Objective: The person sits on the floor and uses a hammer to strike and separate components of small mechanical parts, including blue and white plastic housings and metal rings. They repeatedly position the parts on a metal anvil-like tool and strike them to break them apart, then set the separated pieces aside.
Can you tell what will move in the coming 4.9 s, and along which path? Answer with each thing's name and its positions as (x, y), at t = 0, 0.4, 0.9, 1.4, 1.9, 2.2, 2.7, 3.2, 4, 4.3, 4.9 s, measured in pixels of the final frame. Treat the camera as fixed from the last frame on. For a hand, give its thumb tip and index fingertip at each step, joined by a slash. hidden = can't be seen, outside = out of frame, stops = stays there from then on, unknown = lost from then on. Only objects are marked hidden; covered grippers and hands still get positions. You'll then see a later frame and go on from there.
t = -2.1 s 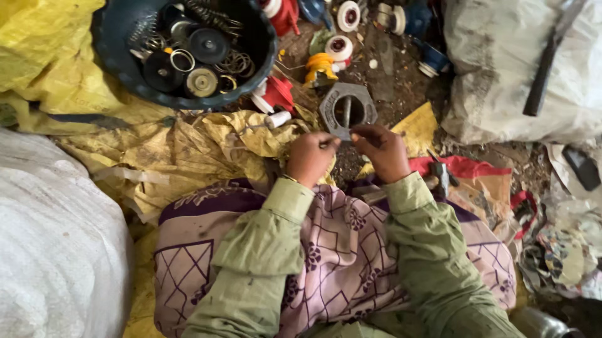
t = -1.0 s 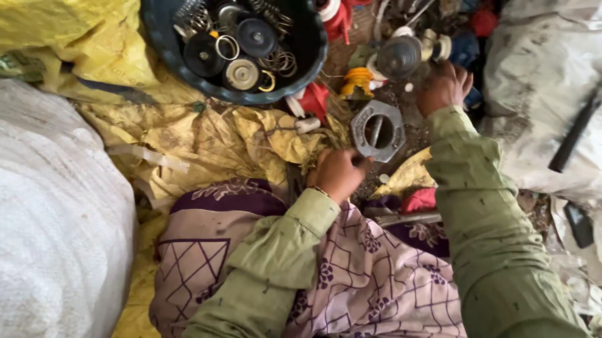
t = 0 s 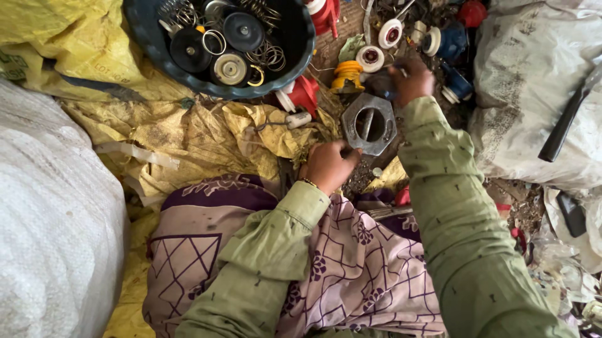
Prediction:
blue regulator housing with white collar: (383, 85) (419, 115) (378, 143) (376, 199) (362, 141) (341, 126) (347, 133) stops
hammer with wooden handle: (393, 210) (393, 210) (393, 210) (393, 210) (393, 210) (393, 210) (420, 213) (426, 208) (466, 194) (401, 182) (398, 186)
left hand: (361, 152)/(351, 150) (358, 150)/(350, 153) (347, 146)/(352, 134) (348, 208)/(375, 170) (370, 161)/(342, 130) (351, 145)/(333, 136) (359, 157)/(335, 136) (356, 156)/(330, 135) (351, 165)/(328, 141) (351, 165)/(331, 138) (357, 162)/(339, 147)
right hand: (391, 70)/(398, 61) (445, 130)/(443, 123) (404, 157)/(405, 150) (396, 181)/(395, 174) (439, 174)/(436, 164) (445, 198)/(447, 196) (426, 201)/(423, 199) (424, 196)/(416, 192) (399, 210)/(430, 192) (369, 209)/(380, 202) (388, 194)/(390, 208)

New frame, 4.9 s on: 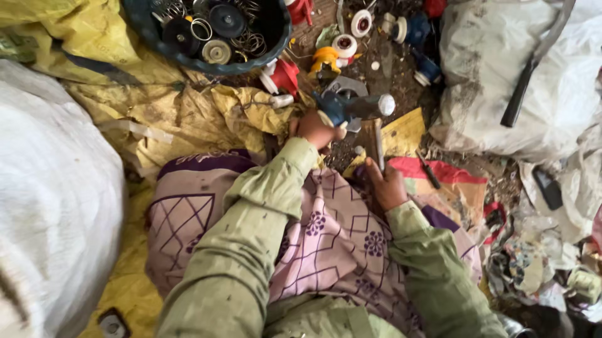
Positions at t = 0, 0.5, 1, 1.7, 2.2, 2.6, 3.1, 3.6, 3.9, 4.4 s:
blue regulator housing with white collar: (331, 109) (335, 111) (336, 109) (343, 111) (342, 113) (345, 109) (343, 113) (344, 114) (345, 114) (344, 108)
hammer with wooden handle: (373, 139) (539, 143) (559, 143) outside (424, 136) (508, 150) outside (539, 119) (398, 137) outside
right hand: (372, 161)/(376, 176) (436, 147)/(422, 151) (512, 180)/(472, 179) (508, 159)/(502, 155) (403, 161)/(402, 179) (420, 137)/(411, 149) (535, 149)/(509, 142) (483, 156)/(470, 158) (383, 157)/(387, 163) (459, 151)/(449, 148)

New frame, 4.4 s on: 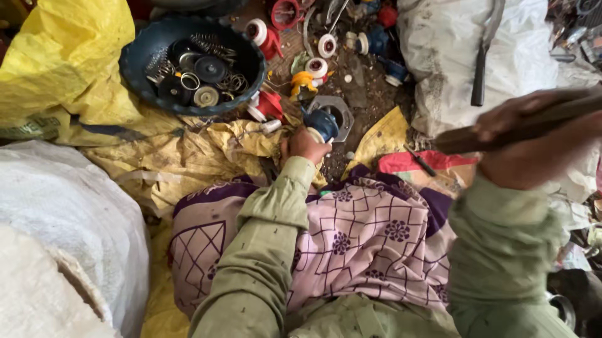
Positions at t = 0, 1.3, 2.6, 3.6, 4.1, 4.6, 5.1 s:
blue regulator housing with white collar: (321, 125) (293, 113) (288, 115) (291, 134) stops
hammer with wooden handle: (546, 117) (354, 182) stops
round blue regulator cover: hidden (321, 87) (340, 121) (323, 142) (276, 112) (293, 128) (293, 132)
left hand: (327, 145)/(309, 131) (300, 139)/(297, 118) (301, 134)/(284, 116) (345, 152)/(344, 142) (300, 109)/(295, 103) (287, 103)/(298, 106) (283, 99)/(305, 103)
right hand: (424, 137)/(415, 137) (360, 134)/(370, 133) (350, 130)/(352, 138) (335, 157)/(325, 164) (306, 182)/(307, 194) (316, 146)/(313, 136) (303, 123)/(315, 95)

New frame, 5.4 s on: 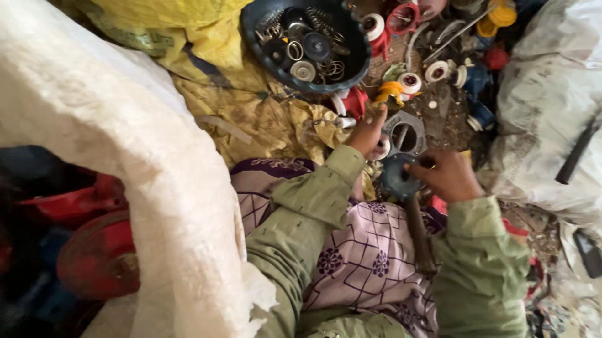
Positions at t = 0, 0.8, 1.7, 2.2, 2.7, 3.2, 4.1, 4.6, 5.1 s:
blue regulator housing with white collar: (381, 146) (381, 146) (391, 129) (403, 139) (404, 140) (398, 138) (398, 143) (392, 142) (388, 138)
rubber diaphragm with brass disc: hidden hidden (388, 131) (402, 140) (405, 141) (404, 139) (402, 145) (399, 146) (395, 169)
left hand: (382, 109)/(385, 117) (363, 107)/(366, 113) (368, 112)/(379, 105) (387, 123)/(398, 118) (391, 122)/(398, 121) (390, 123)/(395, 126) (394, 126)/(395, 131) (388, 129)/(389, 132) (382, 125)/(384, 125)
right hand: (407, 167)/(413, 168) (399, 159)/(406, 149) (432, 166)/(442, 155) (390, 158)/(401, 150) (393, 156)/(400, 149) (401, 157)/(406, 155) (391, 159)/(398, 154) (398, 159)/(402, 157) (389, 164)/(392, 163)

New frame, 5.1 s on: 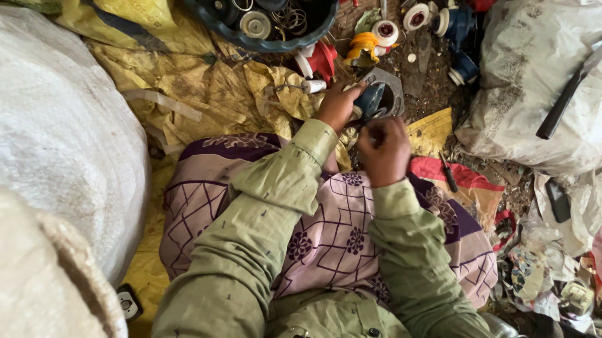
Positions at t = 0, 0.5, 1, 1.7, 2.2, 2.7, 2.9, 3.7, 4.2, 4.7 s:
blue regulator housing with white collar: (369, 100) (358, 95) (375, 107) (418, 154) (441, 160) (444, 172) (447, 174) (432, 182) stops
metal pliers: hidden hidden hidden hidden (283, 125) (252, 128) (266, 102) (411, 212) (418, 223) (414, 224)
left hand: (362, 83)/(365, 83) (350, 76)/(348, 78) (363, 76)/(374, 86) (358, 86)/(357, 90) (301, 146)/(275, 142) (264, 113)/(247, 121) (275, 110)/(267, 113) (406, 234)/(390, 220) (411, 248)/(390, 235) (412, 259)/(387, 224)
right hand: (368, 131)/(373, 129) (435, 87)/(436, 88) (442, 104)/(427, 104) (442, 148)/(412, 131) (460, 172)/(435, 151) (467, 182)/(455, 164) (473, 185)/(458, 164) (447, 187)/(447, 168) (451, 192)/(445, 171) (454, 192)/(447, 170)

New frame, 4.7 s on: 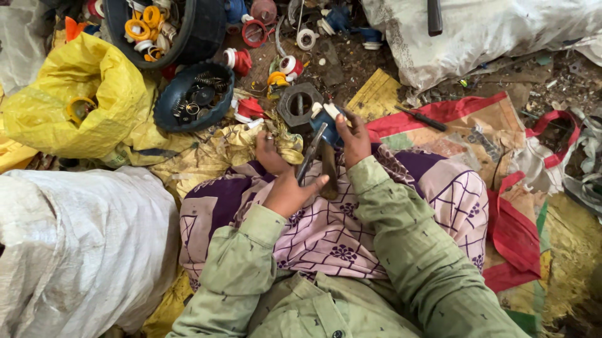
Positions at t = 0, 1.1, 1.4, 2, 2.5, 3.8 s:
blue regulator housing with white collar: (327, 125) (297, 88) (306, 86) (297, 94) (303, 92) (303, 84)
hammer with wooden handle: (329, 167) (329, 157) (327, 155) (328, 140) (322, 139) outside
metal pliers: (310, 155) (282, 103) (291, 95) hidden hidden hidden
left hand: (321, 179)/(302, 168) (291, 130)/(269, 122) (298, 120)/(283, 109) (296, 110)/(282, 104) (301, 110)/(286, 104) (305, 86)/(290, 82)
right hand: (341, 117)/(341, 108) (319, 141)/(342, 126) (320, 138)/(341, 128) (326, 133)/(327, 140) (321, 132)/(323, 136) (351, 46)/(356, 37)

